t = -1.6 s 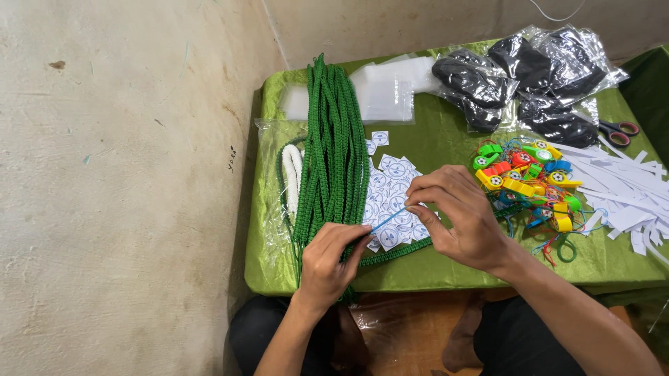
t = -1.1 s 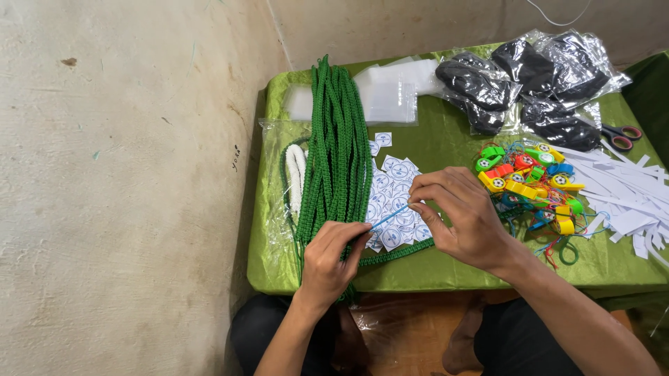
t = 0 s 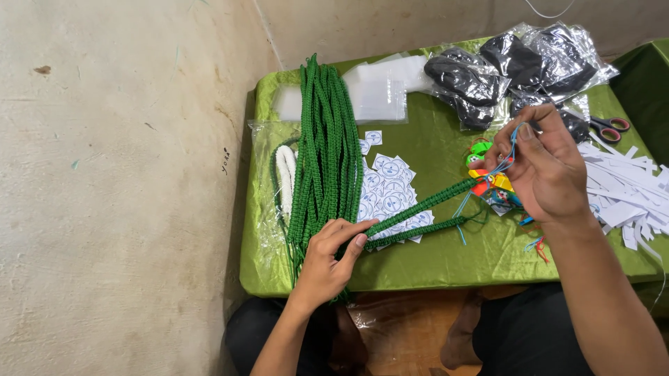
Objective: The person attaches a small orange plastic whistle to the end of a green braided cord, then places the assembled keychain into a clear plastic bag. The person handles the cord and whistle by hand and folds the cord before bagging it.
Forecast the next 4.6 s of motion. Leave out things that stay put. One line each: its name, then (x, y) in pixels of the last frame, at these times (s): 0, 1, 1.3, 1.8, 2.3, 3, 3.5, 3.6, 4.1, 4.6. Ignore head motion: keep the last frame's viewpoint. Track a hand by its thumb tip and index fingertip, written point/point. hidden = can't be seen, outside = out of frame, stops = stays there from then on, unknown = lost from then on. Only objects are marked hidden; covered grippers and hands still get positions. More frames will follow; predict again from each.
green braided cord: (416, 209) (414, 230) (412, 232) (403, 238) (394, 236) (405, 231) (405, 228) (405, 224) (413, 227) (416, 222)
orange plastic whistle: (480, 183) (484, 231) hidden hidden hidden hidden hidden hidden hidden (504, 230)
left hand: (363, 238)/(376, 222) (371, 245)/(373, 238) (375, 248)/(375, 241) (379, 259)/(351, 250) (363, 250)/(349, 237) (361, 240)/(351, 227) (360, 231)/(354, 219) (361, 230)/(352, 212) (363, 228)/(358, 217) (349, 220)/(344, 214)
right hand: (520, 132)/(519, 130) (452, 214)/(443, 211) (436, 229)/(435, 220) (447, 235)/(446, 225) (435, 242)/(425, 233) (445, 226)/(433, 234) (444, 227)/(429, 233) (448, 222)/(438, 232) (458, 219)/(436, 223) (468, 206)/(445, 225)

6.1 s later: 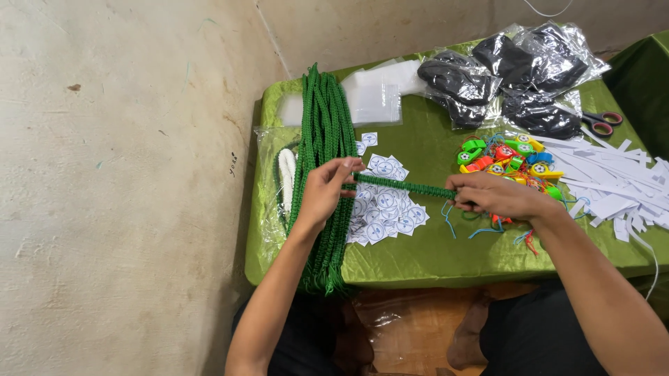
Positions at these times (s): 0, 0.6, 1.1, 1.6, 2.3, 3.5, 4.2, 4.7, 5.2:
green braided cord: (408, 186) (462, 126) (480, 115) (498, 105) (478, 137) (457, 157) (421, 192) (413, 179) (431, 200)
orange plastic whistle: (502, 219) (509, 195) (513, 200) (503, 203) (444, 227) (463, 227) (468, 248) (468, 234) hidden
clear plastic bag: (368, 103) (378, 102) (365, 77) (378, 37) (396, 101) (400, 252) (400, 290) (389, 265) (376, 263)
left hand: (350, 158)/(360, 161) (381, 109)/(375, 98) (364, 86)/(362, 88) (360, 45)/(366, 48) (338, 106)/(345, 115) (396, 242)/(392, 213) (403, 252)/(406, 248) (399, 246)/(396, 237) (388, 243)/(385, 233)
right hand: (459, 196)/(452, 205) (501, 138)/(490, 147) (511, 133)/(501, 142) (513, 136)/(507, 136) (444, 161)/(433, 163) (438, 207)/(477, 191) (423, 244)/(448, 220) (434, 193)/(423, 200) (451, 209)/(431, 193)

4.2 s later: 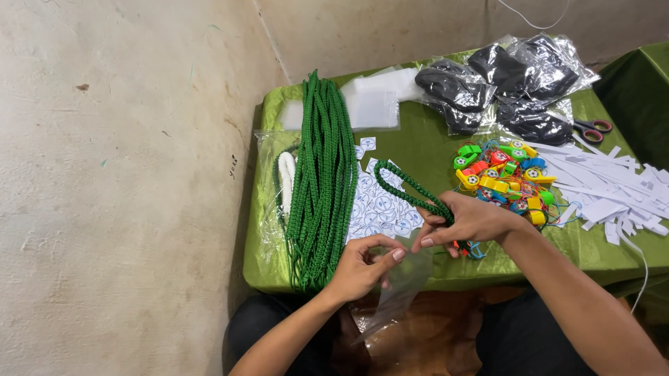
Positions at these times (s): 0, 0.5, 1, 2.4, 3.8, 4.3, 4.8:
green braided cord: (418, 194) (411, 181) (428, 202) (421, 213) (418, 246) (404, 270) (398, 270)
orange plastic whistle: (464, 249) (464, 236) hidden hidden hidden (448, 223) (431, 204)
clear plastic bag: (397, 290) (387, 266) (374, 263) (368, 272) (383, 298) (380, 297) (384, 291)
left hand: (401, 253)/(403, 250) (397, 247)/(394, 239) (386, 243)/(383, 234) (381, 242)/(377, 240) (406, 265)/(407, 263) (403, 255)/(402, 247) (395, 238)/(395, 238)
right hand: (420, 245)/(445, 222) (431, 195)/(420, 202) (447, 211)/(428, 195) (442, 220)/(422, 204) (433, 242)/(418, 235) (428, 239)/(417, 220) (423, 219)/(420, 203)

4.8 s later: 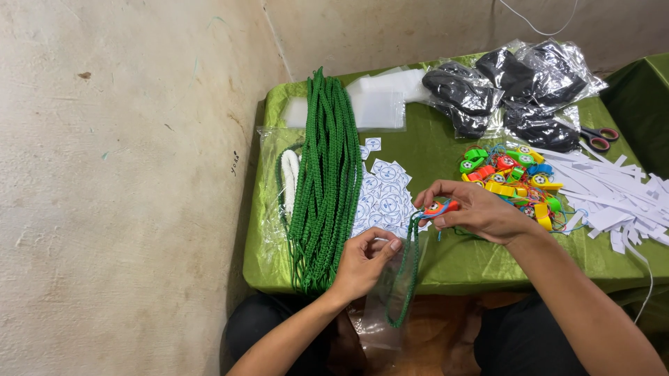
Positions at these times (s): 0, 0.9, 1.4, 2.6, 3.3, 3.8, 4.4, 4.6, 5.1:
green braided cord: (405, 274) (400, 285) (398, 284) (392, 298) (394, 284) (399, 273) (416, 266) (417, 267) (411, 269)
orange plastic whistle: (440, 208) (409, 226) (401, 241) (387, 241) (386, 253) (391, 253) (400, 264) (398, 269) (395, 272)
clear plastic bag: (390, 295) (394, 288) (394, 284) (391, 282) (392, 276) (392, 275) (402, 274) stops
left hand: (402, 242)/(402, 241) (397, 232)/(407, 233) (393, 232)/(405, 233) (419, 275)/(411, 244) (412, 283)/(371, 278) (413, 285)/(393, 282) (422, 298)/(411, 286) (422, 303)/(415, 285) (422, 304)/(415, 290)
right hand: (432, 223)/(429, 206) (417, 228)/(404, 218) (400, 231)/(390, 226) (397, 250)/(392, 245) (467, 236)/(461, 233) (470, 166)/(468, 161) (434, 244)/(426, 244) (418, 256)/(403, 255) (410, 250)/(410, 237)

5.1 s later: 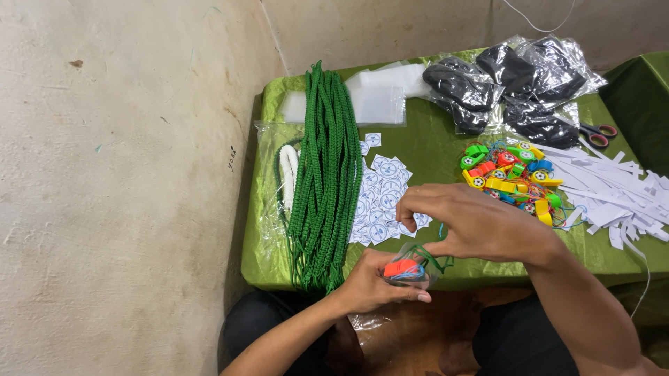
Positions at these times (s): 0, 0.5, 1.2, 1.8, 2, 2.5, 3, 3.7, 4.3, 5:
green braided cord: (418, 265) (410, 261) (398, 247) (403, 251) (400, 257) (398, 263) (423, 272) (408, 269) stops
orange plastic whistle: (400, 268) (391, 260) (389, 253) (388, 250) (388, 250) (386, 248) (398, 247) (385, 251) (389, 257) (393, 249)
clear plastic bag: (406, 275) (398, 267) (396, 268) (397, 267) (397, 267) (394, 265) (420, 272) (406, 271) (409, 267) (408, 262)
left hand: (428, 301)/(421, 286) (422, 289)/(413, 277) (421, 278)/(410, 267) (419, 279)/(408, 269) (420, 279)/(411, 269) (418, 276)/(416, 262) (420, 288)/(415, 249) (419, 289)/(415, 260) (422, 282)/(419, 257) (416, 274)/(418, 259)
right hand: (417, 247)/(417, 233) (429, 267)/(394, 208) (416, 233)/(404, 212) (410, 222)/(396, 227) (411, 237)/(396, 224) (415, 257)/(415, 259) (421, 253)/(413, 250) (428, 260)/(418, 256) (426, 256)/(419, 250) (442, 226)/(441, 226)

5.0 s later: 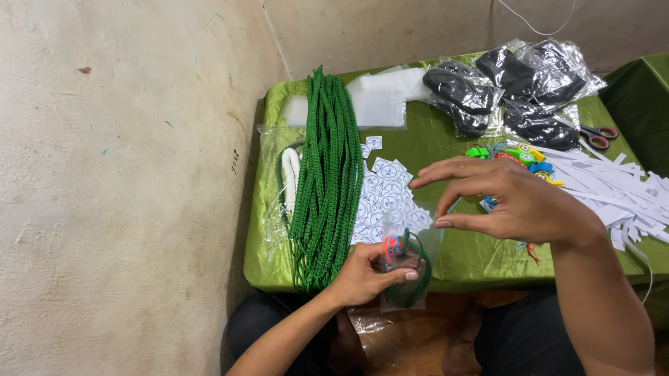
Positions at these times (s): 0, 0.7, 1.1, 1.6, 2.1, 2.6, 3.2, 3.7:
green braided cord: (408, 269) (388, 230) (370, 220) (360, 211) (341, 199) (340, 200) (373, 225) (382, 234)
orange plastic whistle: (392, 250) (353, 193) (325, 184) (311, 190) (287, 188) (285, 192) (331, 197) (356, 200)
clear plastic bag: (408, 263) (379, 215) (357, 202) (345, 200) (321, 190) (323, 193) (362, 213) (376, 221)
left hand: (415, 275)/(418, 260) (389, 242)/(392, 215) (370, 223)/(367, 196) (361, 219)/(352, 196) (340, 206)/(327, 187) (341, 204)/(327, 185) (378, 238)/(370, 208) (387, 238)/(382, 216)
right hand: (439, 227)/(439, 227) (425, 226)/(407, 192) (413, 246)/(411, 248) (412, 265)/(406, 250) (385, 255)/(380, 238) (391, 250)/(387, 237) (408, 237)/(394, 216) (399, 251)/(396, 236)

